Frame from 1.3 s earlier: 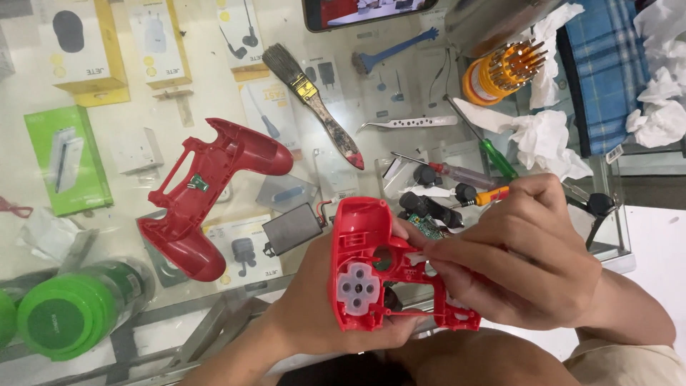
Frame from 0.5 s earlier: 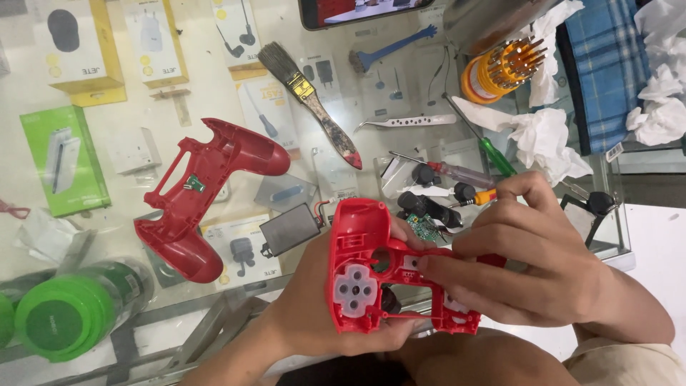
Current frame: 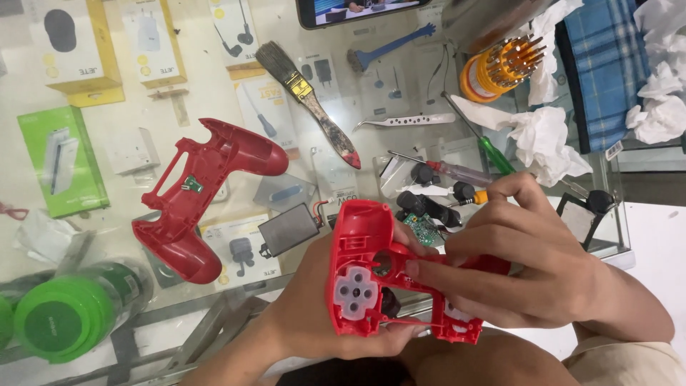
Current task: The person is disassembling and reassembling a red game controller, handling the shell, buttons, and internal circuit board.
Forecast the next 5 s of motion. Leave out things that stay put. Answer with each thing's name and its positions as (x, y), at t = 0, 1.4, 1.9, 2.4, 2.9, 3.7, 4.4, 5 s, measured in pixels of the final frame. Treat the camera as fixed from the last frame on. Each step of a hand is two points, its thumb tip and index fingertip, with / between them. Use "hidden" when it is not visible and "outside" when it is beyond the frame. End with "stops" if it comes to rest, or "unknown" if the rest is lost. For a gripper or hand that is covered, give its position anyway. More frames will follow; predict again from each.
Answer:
red controller front shell: (401, 274) (406, 282) (411, 284) (408, 286) (407, 286) (412, 284) (420, 273) (422, 281)
translucent rubber D-pad membrane: (355, 293) (358, 296) (357, 299) (361, 304) (356, 302) (359, 299) (347, 275) (345, 274)
small rectangular rubber button pad: (412, 268) (411, 274) (420, 278) (419, 280) (425, 280) (425, 273) (424, 266) (424, 272)
left hand: (419, 327)/(412, 251) (419, 333)/(421, 262) (421, 328)/(424, 270) (426, 334)/(424, 267) (425, 327)/(420, 261) (426, 325)/(423, 257) (425, 315)/(414, 246) (417, 325)/(402, 245)
right hand: (448, 296)/(418, 268) (446, 299)/(423, 272) (470, 296)/(434, 274) (441, 294)/(424, 277) (465, 296)/(446, 277) (436, 288)/(427, 282) (531, 316)/(472, 278) (541, 200)/(516, 179)

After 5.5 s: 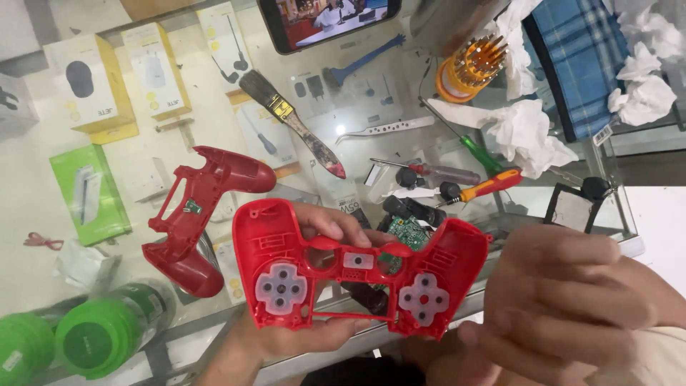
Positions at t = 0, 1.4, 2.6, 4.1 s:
red controller front shell: (357, 270) (323, 282) (328, 257) (291, 247)
translucent rubber D-pad membrane: (281, 288) (258, 313) (293, 297) (287, 277)
small rectangular rubber button pad: (358, 261) (322, 273) hidden hidden
left hand: (360, 321)/(335, 236) (340, 333)/(307, 258) (354, 301)/(348, 236) (346, 298)/(322, 231)
right hand: (534, 287)/(493, 322) (460, 320)/(459, 280) (309, 314)/(319, 302) (310, 282)/(312, 271)

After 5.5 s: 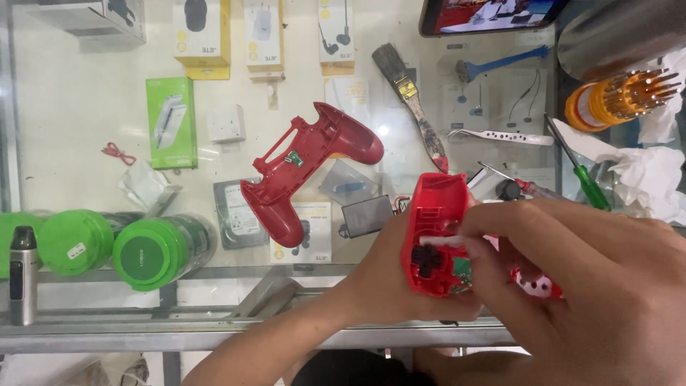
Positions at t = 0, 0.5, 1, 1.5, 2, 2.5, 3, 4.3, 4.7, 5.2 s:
red controller front shell: (450, 229) (456, 228) (455, 227) (448, 225) (447, 223) (456, 219) (477, 221) (481, 225) (478, 227) (474, 227)
translucent rubber D-pad membrane: hidden hidden (440, 239) (437, 244) (432, 252) (435, 259) (429, 266) (423, 273) (415, 275) (419, 265)
left hand: (481, 296)/(485, 245) (485, 300)/(485, 215) (487, 298)/(482, 216) (484, 303)/(477, 210) (489, 299)/(482, 222) (489, 289)/(485, 211) (486, 280)/(475, 213) (484, 286)/(464, 215) (476, 290)/(455, 215) (476, 271)/(454, 212)

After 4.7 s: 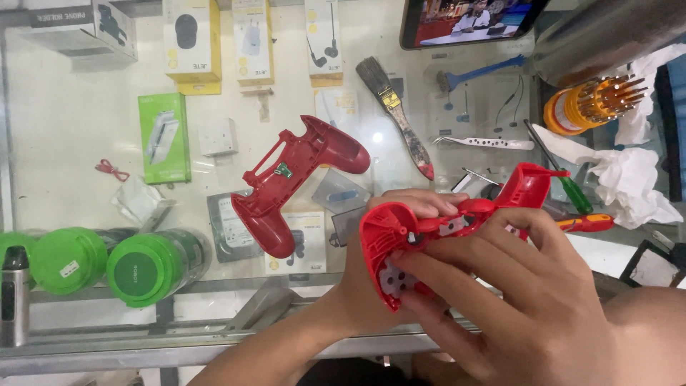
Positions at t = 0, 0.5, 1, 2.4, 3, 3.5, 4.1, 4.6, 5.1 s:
red controller front shell: (452, 229) (450, 230) (453, 231) (494, 204) (489, 202) (483, 211) (488, 208) stops
translucent rubber D-pad membrane: (396, 279) (399, 268) (394, 276) (421, 216) (421, 209) (414, 215) (419, 215) (414, 215) (421, 215)
small rectangular rubber button pad: (451, 226) (449, 225) (452, 228) (493, 195) (486, 195) (480, 204) (486, 199) (481, 203) (487, 201)
left hand: (452, 290)/(431, 219) (454, 272)/(430, 216) (462, 274)/(434, 223) (424, 217)/(446, 164) (420, 230)/(429, 207) (435, 218)/(429, 213) (425, 231)/(431, 206) (434, 221)/(431, 212) (434, 218)/(433, 192)
right hand: (403, 279)/(402, 262) (428, 291)/(392, 289) (404, 291)/(399, 278) (595, 217)/(576, 190) (587, 217)/(569, 196) (578, 227)/(563, 203) (585, 218)/(562, 195) (572, 218)/(556, 196) (579, 214)/(559, 192)

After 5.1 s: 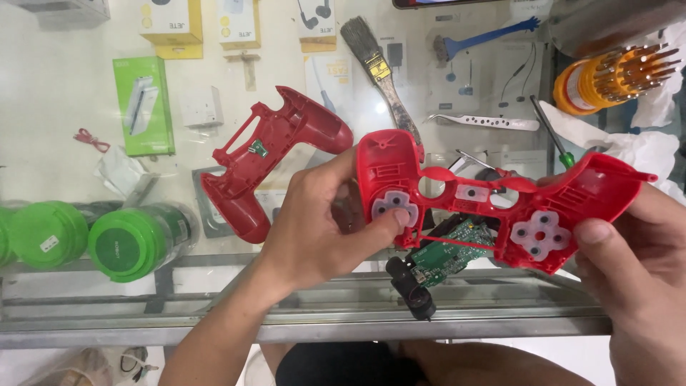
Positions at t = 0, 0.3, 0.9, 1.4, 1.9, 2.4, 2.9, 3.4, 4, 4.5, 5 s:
red controller front shell: (474, 203) (467, 207) (466, 204) (456, 203) (459, 208) (447, 209) (446, 207) stops
translucent rubber D-pad membrane: (394, 209) (391, 215) (388, 216) (359, 221) (359, 224) (350, 220) (345, 222) (355, 220) (347, 219) (354, 217) (369, 214)
small rectangular rubber button pad: (473, 193) (464, 199) (463, 194) (457, 193) (460, 199) (447, 202) (444, 199) stops
left hand: (408, 213)/(411, 182) (409, 223)/(409, 180) (399, 221)/(397, 173) (357, 229)/(367, 158) (370, 236)/(365, 151) (360, 218)/(368, 160) (345, 213)/(359, 200) (346, 213)/(359, 208) (342, 227)/(373, 179) (349, 227)/(372, 204) (358, 225)/(381, 193)
right hand: (576, 212)/(557, 183) (569, 215)/(555, 180) (566, 210)/(552, 178) (573, 210)/(571, 164) (580, 217)/(580, 174) (552, 224)/(568, 179) (548, 217)/(569, 171) (545, 212)/(559, 176) (546, 211)/(558, 175) (539, 220)/(543, 189) (543, 227)/(538, 198)

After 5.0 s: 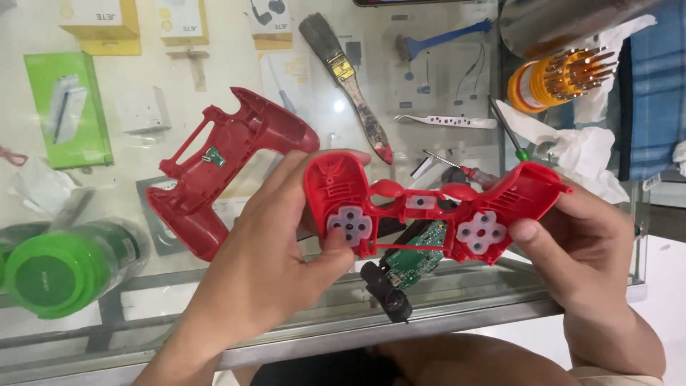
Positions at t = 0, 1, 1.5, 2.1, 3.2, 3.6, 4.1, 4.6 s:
red controller front shell: (422, 210) (426, 213) (428, 215) (426, 213) (462, 186) (463, 192) (462, 197) (468, 197)
translucent rubber D-pad membrane: (349, 225) (346, 229) (352, 233) (350, 238) (392, 213) (389, 224) (389, 233) (398, 233)
small rectangular rubber button pad: (420, 202) (424, 204) (425, 206) (423, 204) (460, 174) (461, 183) (460, 187) (468, 186)
left hand: (339, 238)/(361, 201) (366, 231)/(367, 195) (364, 225)/(373, 209) (350, 225)/(352, 233) (391, 215)/(393, 237) (392, 228)/(388, 242) (396, 240)/(394, 257) (386, 231)/(389, 258)
right hand: (518, 224)/(510, 196) (515, 223)/(511, 189) (517, 221)/(509, 191) (514, 214)/(513, 188) (558, 189)/(530, 155) (562, 197)/(535, 161) (568, 199)/(540, 157) (578, 202)/(555, 150)

